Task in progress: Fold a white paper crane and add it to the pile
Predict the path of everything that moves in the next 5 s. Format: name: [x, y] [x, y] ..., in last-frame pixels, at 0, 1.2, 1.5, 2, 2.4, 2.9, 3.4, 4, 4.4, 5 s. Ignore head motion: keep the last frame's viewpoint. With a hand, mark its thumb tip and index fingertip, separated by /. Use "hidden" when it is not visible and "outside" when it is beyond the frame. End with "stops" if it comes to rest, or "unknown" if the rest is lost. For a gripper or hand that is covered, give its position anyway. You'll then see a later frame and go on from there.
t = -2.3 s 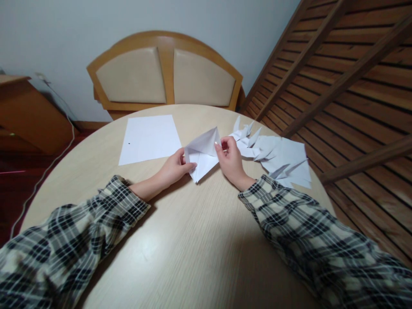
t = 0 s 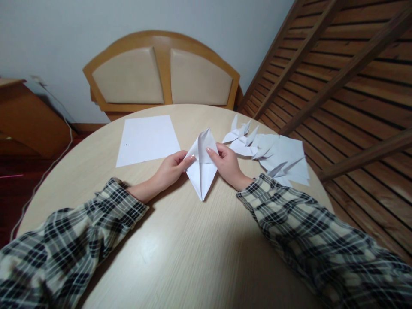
partly folded white paper crane: [202, 166] [203, 170] [203, 173] [203, 176] [203, 177] stops
left hand: [196, 158]/[196, 164] [198, 166]/[199, 167] [199, 169]/[199, 172] [199, 173]/[200, 175] [200, 176]/[199, 178] [198, 177]/[199, 180] [199, 175]/[198, 179] [198, 168]/[195, 180] [198, 165]/[193, 178] [200, 170]/[194, 181]
right hand: [206, 148]/[209, 156] [204, 155]/[202, 142] [204, 153]/[202, 146] [209, 145]/[208, 145] [209, 143]/[209, 146] [213, 139]/[214, 149] [203, 151]/[202, 154] [204, 146]/[202, 154] [212, 146]/[206, 142] [211, 143]/[205, 145]

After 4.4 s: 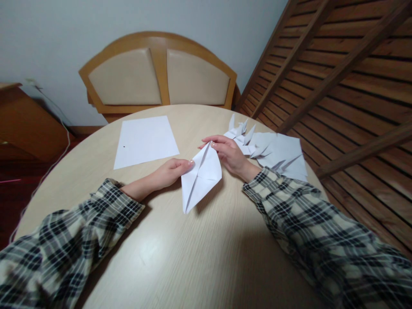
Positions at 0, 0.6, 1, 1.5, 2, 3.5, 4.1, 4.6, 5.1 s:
left hand: [195, 164]/[192, 177] [198, 169]/[192, 180] [199, 174]/[193, 181] stops
right hand: [210, 145]/[204, 141] [209, 142]/[203, 145] [208, 142]/[202, 146] [197, 151]/[200, 159] [200, 149]/[198, 156] [204, 141]/[201, 155] [223, 126]/[210, 141] [198, 154]/[199, 161] [199, 151]/[198, 158]

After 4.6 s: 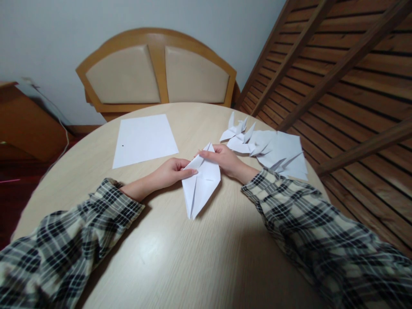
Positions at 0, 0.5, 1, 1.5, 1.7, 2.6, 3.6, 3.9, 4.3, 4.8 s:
partly folded white paper crane: [201, 180] [200, 180] [199, 181] [199, 182] [199, 183] [208, 173] [209, 172] [206, 172] [208, 164] [209, 157]
left hand: [198, 173]/[197, 178] [198, 174]/[197, 178] [198, 164]/[190, 178] [198, 167]/[190, 180] [197, 167]/[189, 179] [196, 172]/[195, 180] [191, 172]/[200, 172] [199, 179]/[205, 164] [199, 175]/[192, 142] [199, 167]/[193, 179]
right hand: [197, 153]/[198, 160] [198, 150]/[197, 157] [194, 152]/[201, 161] [194, 160]/[196, 159] [194, 161]/[195, 160] [202, 143]/[202, 149] [205, 138]/[203, 146] [203, 143]/[199, 150] [214, 131]/[209, 137] [222, 125]/[212, 130]

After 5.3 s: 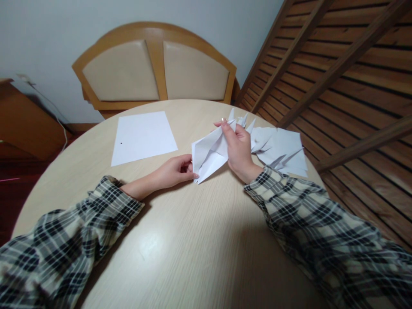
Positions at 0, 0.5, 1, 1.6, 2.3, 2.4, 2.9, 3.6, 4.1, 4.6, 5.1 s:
partly folded white paper crane: [210, 154] [203, 163] [203, 168] [198, 152] [197, 152] [197, 152] [195, 154] [190, 153] [189, 157] [189, 160] [191, 163]
left hand: [199, 177]/[195, 172] [196, 158]/[195, 158] [198, 166]/[201, 164] [192, 154]/[192, 155] [193, 158]/[191, 158] [193, 158]/[191, 158] [191, 157]/[190, 157] [189, 154]/[191, 152] [191, 156]/[192, 155] [192, 159]/[194, 158] [190, 154]/[194, 159]
right hand: [224, 120]/[215, 125] [209, 130]/[203, 134] [207, 132]/[195, 138] [201, 153]/[200, 152] [201, 151]/[203, 156] [201, 151]/[202, 156] [201, 146]/[203, 156] [201, 148]/[196, 151] [201, 148]/[194, 154] [195, 155]/[189, 151] [194, 162]/[190, 153]

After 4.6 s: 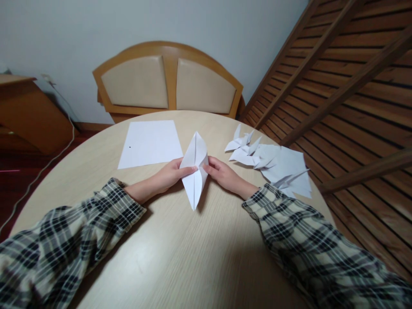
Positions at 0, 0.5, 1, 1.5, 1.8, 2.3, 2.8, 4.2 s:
partly folded white paper crane: [195, 170] [196, 173] [196, 175] [196, 175] [195, 172] [194, 171] [192, 167] [194, 180]
left hand: [198, 170]/[199, 168] [196, 164]/[199, 169] [200, 174]/[202, 169] [199, 175]/[201, 169] [197, 170]/[199, 167] [198, 167]/[197, 167] [194, 163]/[193, 162] [196, 182]/[199, 167]
right hand: [202, 166]/[196, 161] [199, 172]/[195, 163] [198, 173]/[195, 163] [198, 172]/[195, 163] [199, 170]/[196, 159] [199, 170]/[196, 154] [197, 174]/[198, 151] [197, 173]/[199, 172]

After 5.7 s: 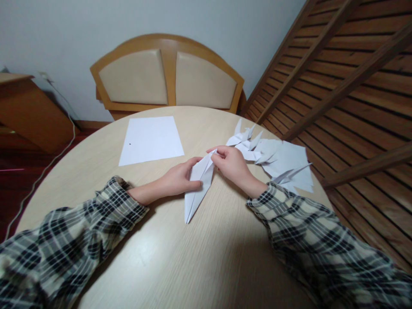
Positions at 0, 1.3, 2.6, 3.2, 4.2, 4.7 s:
partly folded white paper crane: [199, 183] [196, 187] [191, 189] [191, 188] [198, 184] [198, 184]
left hand: [199, 186]/[206, 162] [201, 189]/[210, 164] [193, 195]/[210, 174] [194, 192]/[208, 169] [202, 187]/[208, 170] [204, 182]/[207, 170]
right hand: [213, 156]/[207, 155] [206, 158]/[211, 168] [222, 144]/[215, 160] [217, 159]/[211, 159] [214, 149]/[211, 160] [208, 154]/[212, 163]

